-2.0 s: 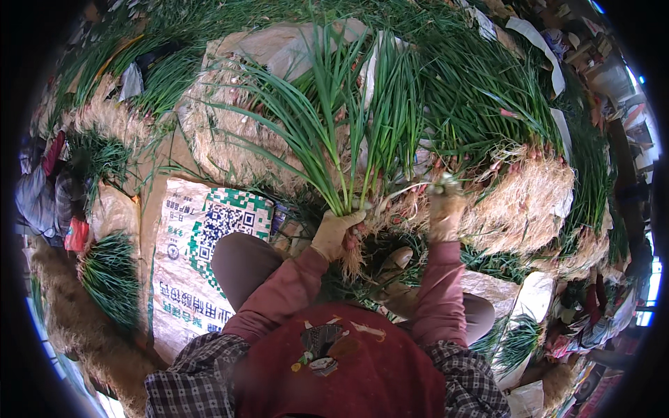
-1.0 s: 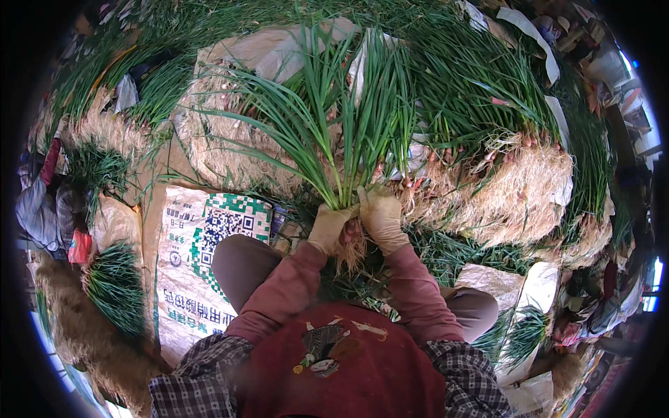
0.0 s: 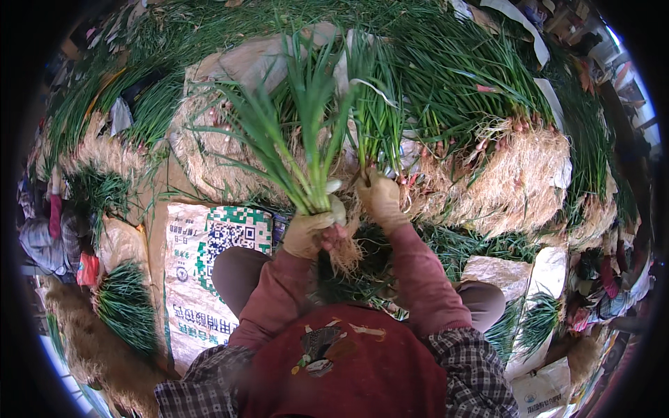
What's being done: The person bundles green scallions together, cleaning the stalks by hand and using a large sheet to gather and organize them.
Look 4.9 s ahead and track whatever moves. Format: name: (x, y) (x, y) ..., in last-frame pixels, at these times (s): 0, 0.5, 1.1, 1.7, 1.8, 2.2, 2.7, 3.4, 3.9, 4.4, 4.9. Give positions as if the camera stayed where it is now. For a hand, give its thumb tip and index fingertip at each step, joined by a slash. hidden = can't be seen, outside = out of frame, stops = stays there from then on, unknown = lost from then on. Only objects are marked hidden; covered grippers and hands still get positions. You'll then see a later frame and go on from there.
bunch of green scallions: (305, 162) (303, 156) (315, 162) (310, 159) (302, 156) (283, 133) (290, 143) (280, 152) (283, 156) (298, 157) (294, 158)
left hand: (325, 217)/(335, 189) (344, 205)/(348, 202) (351, 213)/(353, 216) (342, 208)/(347, 203) (339, 198)/(343, 194) (318, 173)/(318, 168) (329, 188)/(334, 185) (320, 195)/(324, 188) (327, 199)/(329, 191) (349, 206)/(349, 203) (339, 204)/(341, 199)
right hand: (360, 180)/(364, 179) (387, 190)/(394, 188) (367, 190)/(363, 193) (376, 231)/(380, 225) (384, 220)/(391, 210) (387, 231)/(387, 227) (505, 141)/(536, 132) (386, 151)/(401, 120) (402, 155)/(410, 155) (372, 174)/(380, 170) (370, 246)/(376, 243)

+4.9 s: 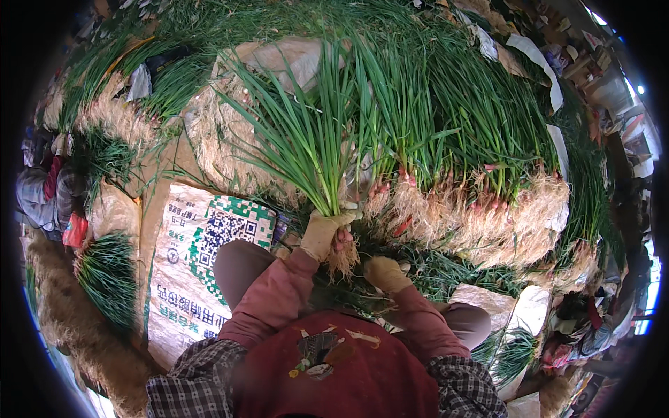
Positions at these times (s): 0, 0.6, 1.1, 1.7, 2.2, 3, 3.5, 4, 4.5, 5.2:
bunch of green scallions: (317, 162) (325, 164) (329, 165) (297, 158) (306, 160) (322, 172) (325, 174) (323, 171) (338, 177) (324, 176)
left hand: (353, 214)/(355, 210) (360, 215)/(359, 222) (360, 219)/(361, 215) (337, 203)/(335, 195) (344, 205)/(349, 198) (357, 230)/(357, 230) (352, 227)/(356, 227) (350, 225)/(354, 213) (366, 234)/(366, 230) (361, 227)/(360, 217)
right hand: (370, 259)/(376, 257) (369, 218)/(370, 220) (366, 237)/(364, 242) (363, 167)/(365, 168) (419, 180)/(421, 178) (361, 183)/(360, 188) (363, 207)/(360, 218) (406, 198)/(408, 202) (372, 245)/(374, 243) (397, 229)/(405, 225)

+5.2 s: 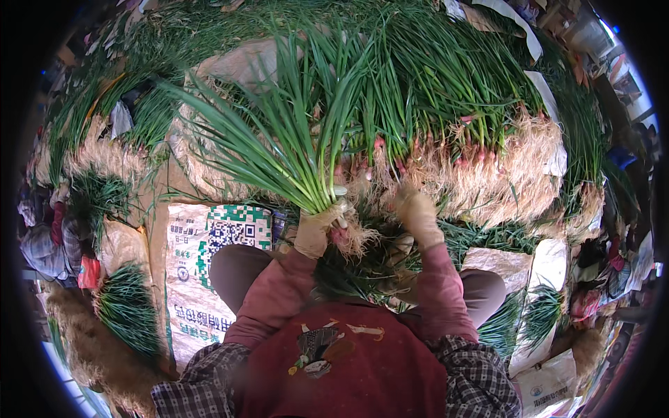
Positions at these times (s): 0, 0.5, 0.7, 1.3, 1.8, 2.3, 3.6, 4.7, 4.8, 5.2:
bunch of green scallions: (297, 162) (314, 160) (313, 161) (306, 159) (289, 158) (296, 158) (291, 165) (314, 164) (322, 166) (307, 162)
left hand: (342, 204)/(340, 195) (352, 207)/(353, 208) (353, 208)/(355, 213) (345, 205)/(344, 202) (328, 200)/(331, 189) (339, 201)/(343, 193) (337, 201)/(337, 194) (360, 216)/(362, 215) (365, 222)/(368, 216) (353, 217)/(354, 206)
right hand: (388, 202)/(396, 197) (363, 224)/(364, 222) (359, 203)/(356, 201) (390, 231)/(394, 228) (400, 176)/(400, 174) (403, 163)/(403, 161) (396, 247)/(402, 244) (369, 205)/(373, 206) (378, 208)/(383, 208) (398, 166)/(406, 162)

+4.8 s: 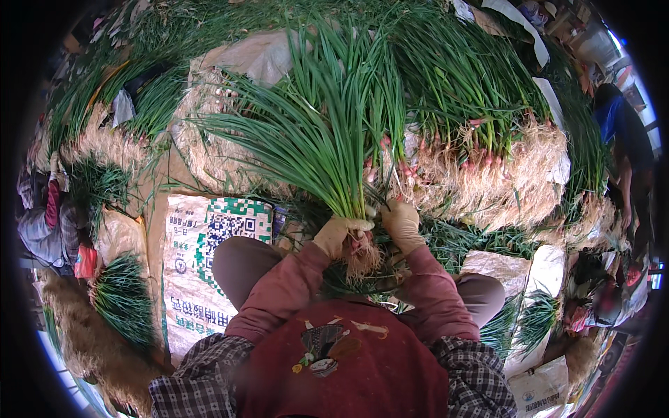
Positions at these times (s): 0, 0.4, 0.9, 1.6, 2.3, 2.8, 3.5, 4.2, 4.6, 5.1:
bunch of green scallions: (328, 162) (313, 158) (296, 149) (325, 156) (332, 163) (336, 159) (322, 157) (320, 154) (336, 154) (335, 149)
left hand: (370, 220)/(373, 215) (357, 215)/(359, 204) (338, 210)/(341, 196) (356, 209)/(360, 195) (356, 230)/(363, 215) (357, 226)/(365, 209) (344, 231)/(353, 209) (344, 226)/(353, 205) (358, 221)/(368, 198) (358, 223)/(371, 200)
right hand: (381, 207)/(386, 207) (404, 165)/(411, 161) (348, 152)/(353, 144) (390, 198)/(389, 193) (364, 202)/(360, 202) (379, 222)/(381, 221) (407, 185)/(407, 178) (411, 152)/(410, 147) (390, 238)/(388, 221) (400, 219)/(403, 210)

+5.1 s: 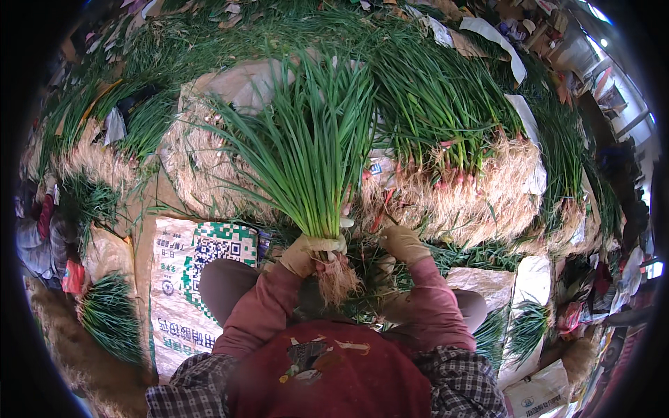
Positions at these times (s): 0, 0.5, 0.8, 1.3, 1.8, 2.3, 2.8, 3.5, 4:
bunch of green scallions: (314, 176) (299, 175) (298, 173) (294, 177) (297, 180) (297, 178) (302, 180) stops
left hand: (336, 243)/(348, 222) (328, 235)/(338, 220) (333, 225)/(342, 206) (327, 235)/(334, 219) (328, 236)/(335, 218) (326, 237)/(333, 221) (330, 238)/(338, 223) stops
right hand: (378, 241)/(381, 232) (411, 158)/(418, 152) (405, 204)/(399, 201) (403, 156)/(416, 152) (388, 284)/(386, 276) (395, 216)/(401, 220) (377, 196)/(381, 194) (395, 198)/(400, 187) (398, 196)/(402, 197)

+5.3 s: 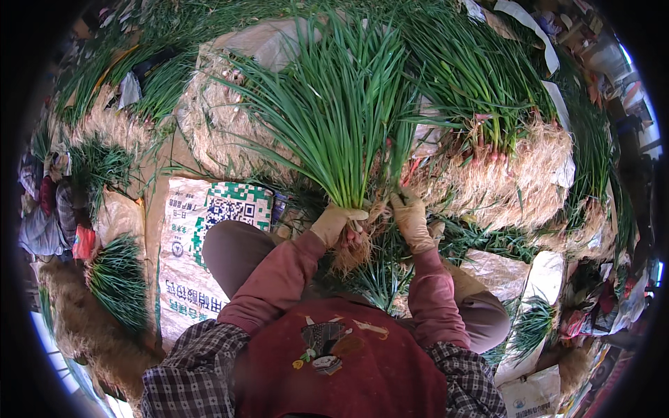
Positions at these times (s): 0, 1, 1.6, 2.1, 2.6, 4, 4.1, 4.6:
bunch of green scallions: (341, 148) (341, 150) (335, 150) (332, 151) (342, 146) (321, 142) (321, 144) (332, 149)
left hand: (364, 215)/(369, 206) (359, 215)/(364, 212) (355, 217)/(360, 207) (356, 220)/(358, 209) (358, 215)/(364, 204) (345, 210)/(355, 192) (347, 211)/(358, 193) (356, 218)/(366, 209)
right hand: (392, 194)/(394, 190) (398, 254)/(402, 248) (377, 215)/(378, 210) (395, 158)/(394, 157) (395, 207)/(397, 202) (444, 172)/(452, 177) (440, 174)/(448, 179) (378, 190)/(373, 190)

